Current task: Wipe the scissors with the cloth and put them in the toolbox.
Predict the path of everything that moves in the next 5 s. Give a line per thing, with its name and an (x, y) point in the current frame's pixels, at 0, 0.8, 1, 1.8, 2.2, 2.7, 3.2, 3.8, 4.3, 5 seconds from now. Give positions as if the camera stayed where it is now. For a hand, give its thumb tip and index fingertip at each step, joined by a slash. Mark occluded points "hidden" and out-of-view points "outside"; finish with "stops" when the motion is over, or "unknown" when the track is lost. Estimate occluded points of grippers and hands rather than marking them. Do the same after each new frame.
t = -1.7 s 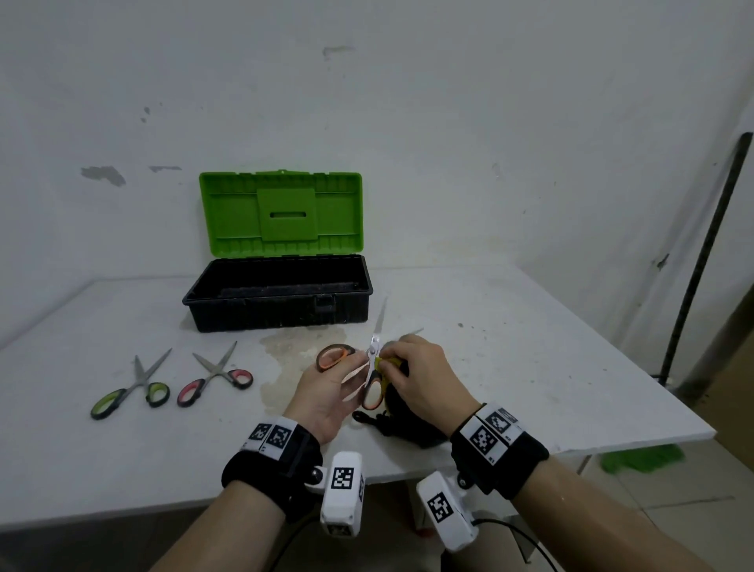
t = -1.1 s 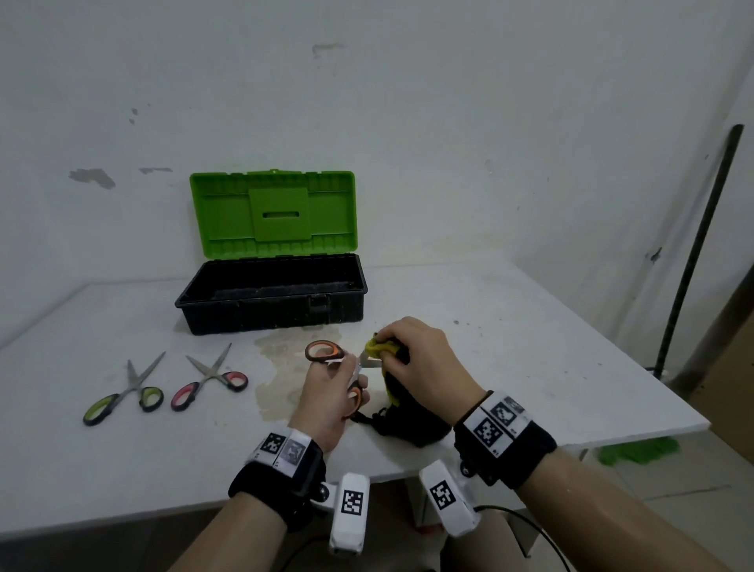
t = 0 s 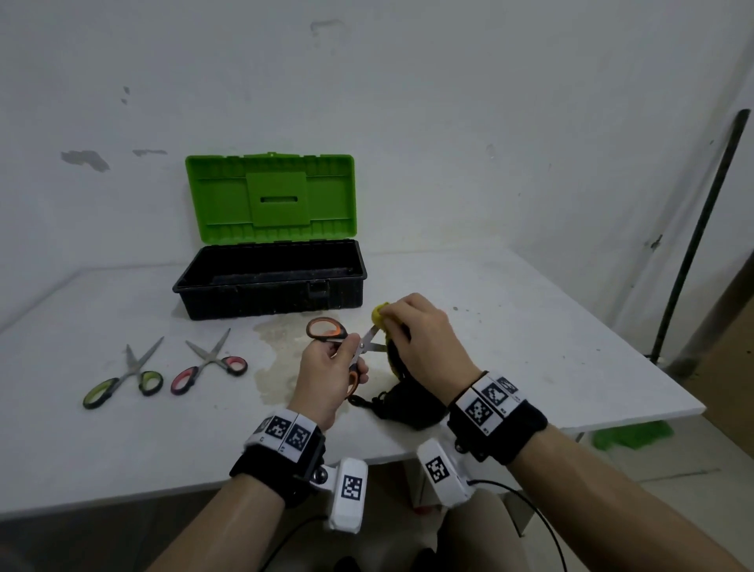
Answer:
yellow and black cloth: (406, 395) (411, 390) (406, 399) (412, 395) (410, 397) (387, 405) (381, 405) (382, 406) (381, 406) (395, 411)
left hand: (352, 334)/(363, 349) (352, 334)/(363, 348) (353, 333)/(365, 344) (353, 339)/(362, 352) (353, 342)/(361, 358) (336, 333)/(362, 340) (343, 329)/(373, 338) (339, 334)/(373, 331) (338, 335)/(371, 330) (337, 333)/(365, 337)
right hand: (385, 318)/(380, 318) (408, 313)/(400, 314) (380, 331)/(373, 332) (400, 309)/(392, 311) (395, 314)/(389, 317) (364, 343)/(360, 344) (357, 346)/(354, 349) (355, 350)/(350, 352) (364, 349)/(356, 351) (372, 361)/(370, 365)

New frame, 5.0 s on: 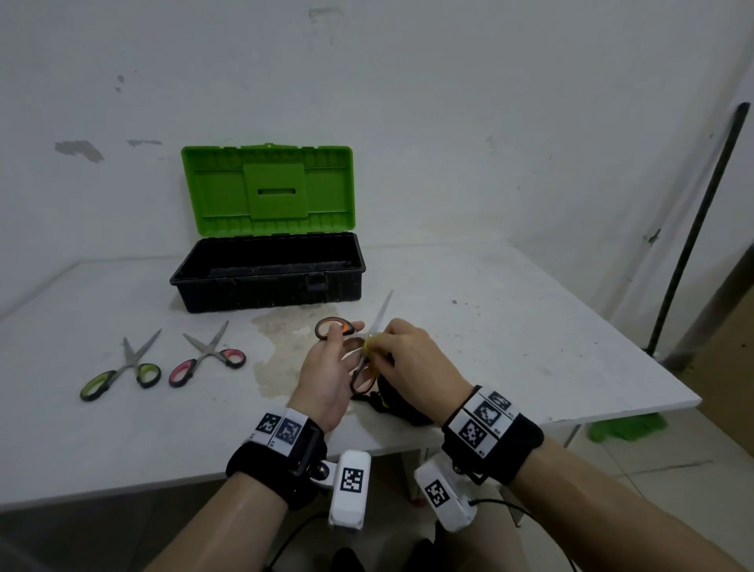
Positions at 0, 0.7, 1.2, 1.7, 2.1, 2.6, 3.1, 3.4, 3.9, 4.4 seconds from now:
orange-handled scissors: (362, 342) (368, 344) (364, 342) (373, 345) (367, 354) (363, 350) (364, 343) (362, 342) (362, 342) (359, 322)
yellow and black cloth: (394, 402) (402, 402) (403, 391) (413, 388) (409, 385) (408, 386) (417, 380) (397, 379) (410, 371) (436, 346)
left hand: (336, 325)/(364, 329) (346, 327)/(372, 328) (343, 327)/(367, 326) (336, 327)/(365, 326) (351, 337)/(372, 336) (345, 329)/(363, 332) (335, 325)/(354, 327) (337, 326)/(357, 324) (337, 323)/(356, 322) (320, 314)/(339, 316)
right hand: (371, 353)/(369, 357) (374, 363)/(368, 370) (374, 367)/(369, 370) (382, 341)/(381, 343) (376, 345)/(375, 348) (378, 344)/(378, 351) (390, 327)/(386, 333) (366, 351)/(363, 353) (377, 335)/(372, 337) (435, 289)/(428, 290)

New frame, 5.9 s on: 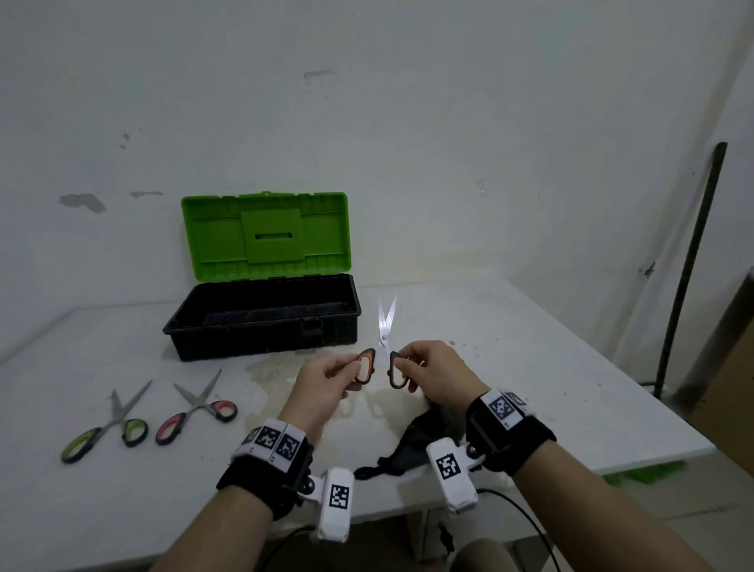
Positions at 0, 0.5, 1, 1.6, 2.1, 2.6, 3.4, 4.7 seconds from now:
orange-handled scissors: (384, 346) (371, 341) (348, 329) (333, 276) (294, 301) hidden hidden hidden
red-handled scissors: (197, 405) (197, 405) (197, 405) (197, 405) (197, 405) (197, 405) (197, 405) (309, 390)
yellow and black cloth: (422, 439) (422, 439) (422, 439) (422, 439) (422, 439) (422, 439) (422, 439) (401, 449)
left hand: (356, 364)/(363, 358) (356, 369)/(361, 368) (339, 352)/(343, 354) (233, 285)/(233, 284) (190, 296)/(188, 303) (179, 314)/(187, 308) (195, 341)/(189, 334) (301, 395)/(304, 399)
right hand: (397, 358)/(398, 367) (380, 356)/(384, 365) (348, 348)/(364, 353) (331, 286)/(347, 307) (287, 307)/(308, 307) (280, 324)/(293, 324) (328, 327)/(332, 327) (429, 360)/(429, 361)

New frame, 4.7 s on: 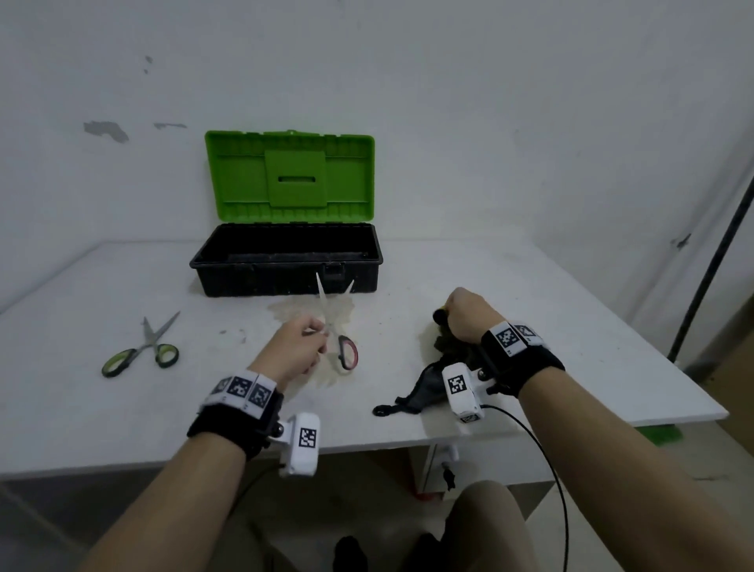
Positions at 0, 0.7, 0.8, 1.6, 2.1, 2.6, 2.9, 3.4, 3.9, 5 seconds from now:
red-handled scissors: (331, 329) (354, 336) (354, 335) (352, 336) (358, 336) (360, 335) (361, 337) (363, 337) (367, 342) (365, 350)
yellow and black cloth: (441, 368) (427, 366) (425, 360) (398, 376) (400, 373) (404, 369) (410, 383) (408, 385) (411, 387) (421, 372)
left hand: (323, 334)/(327, 337) (349, 339)/(349, 346) (350, 340)/(349, 347) (364, 339)/(357, 350) (365, 340)/(353, 356) (368, 340)/(353, 356) (366, 344)/(355, 355) (371, 342)/(357, 352) (376, 347)/(363, 361) (371, 357)/(360, 367)
right hand: (451, 310)/(449, 312) (419, 329)/(424, 328) (414, 307)/(412, 311) (353, 333)/(359, 311) (373, 312)/(363, 313) (385, 304)/(373, 307) (375, 313)/(371, 317) (378, 320)/(370, 319) (382, 316)/(378, 322) (409, 304)/(408, 312)

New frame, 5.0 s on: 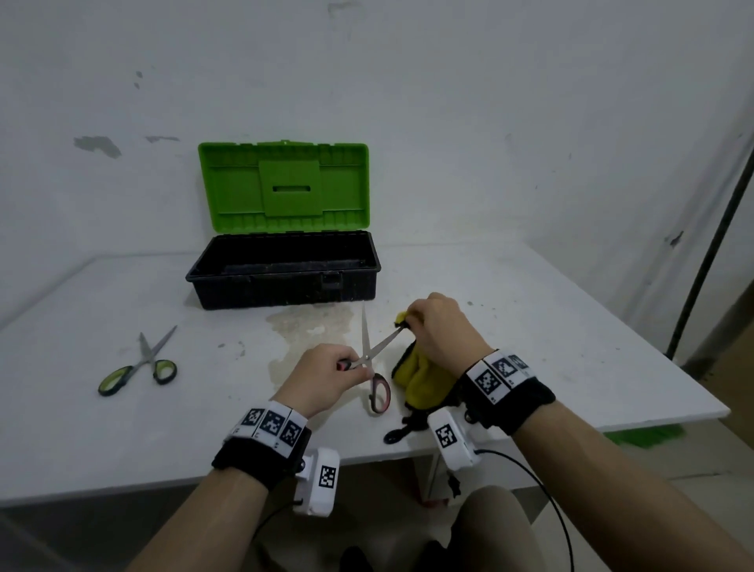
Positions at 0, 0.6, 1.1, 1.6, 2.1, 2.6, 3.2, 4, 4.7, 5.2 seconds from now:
red-handled scissors: (366, 360) (364, 356) (364, 338) (356, 342) (352, 352) (347, 347) (334, 323) (357, 338) (365, 340) (369, 339)
yellow and black cloth: (423, 380) (421, 376) (421, 378) (419, 384) (415, 390) (415, 390) (413, 386) (407, 391) (418, 371) (420, 368)
left hand: (373, 366)/(362, 377) (372, 363)/(363, 372) (354, 348)/(358, 345) (345, 321)/(350, 332) (349, 335)/(355, 330) (346, 337)/(360, 330) (329, 308)/(340, 325) (359, 326)/(367, 340) stops
right hand: (409, 312)/(408, 319) (405, 314)/(399, 315) (402, 318)/(396, 312) (389, 324)/(383, 318) (381, 334)/(377, 328) (381, 330)/(375, 327) (382, 330)/(375, 316) (377, 329)/(368, 323) (405, 299)/(395, 299) (399, 295)/(403, 304)

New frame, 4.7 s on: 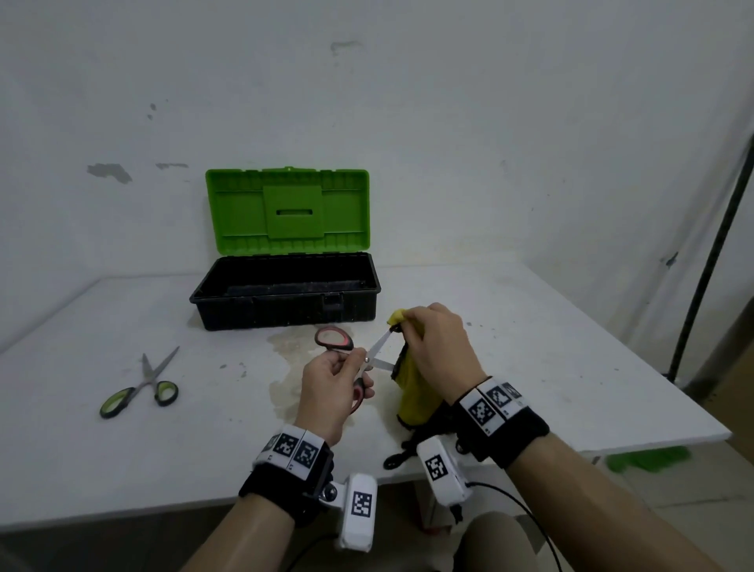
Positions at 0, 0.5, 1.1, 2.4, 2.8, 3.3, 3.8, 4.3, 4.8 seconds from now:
yellow and black cloth: (417, 393) (419, 389) (415, 410) (415, 409) (420, 397) (402, 428) (400, 437) stops
left hand: (358, 349)/(365, 364) (361, 348)/(367, 360) (368, 352)/(374, 362) (365, 351)/(373, 364) (339, 350)/(356, 362) (345, 347)/(368, 353) (347, 346)/(379, 355) (342, 349)/(374, 351) (343, 345)/(375, 347)
right hand: (404, 320)/(394, 321) (398, 317)/(402, 326) (381, 342)/(382, 348) (382, 345)/(378, 353) (396, 321)/(388, 327) (368, 357)/(360, 362) (364, 372)/(361, 379) (369, 365)/(370, 375) (360, 358)/(360, 366)

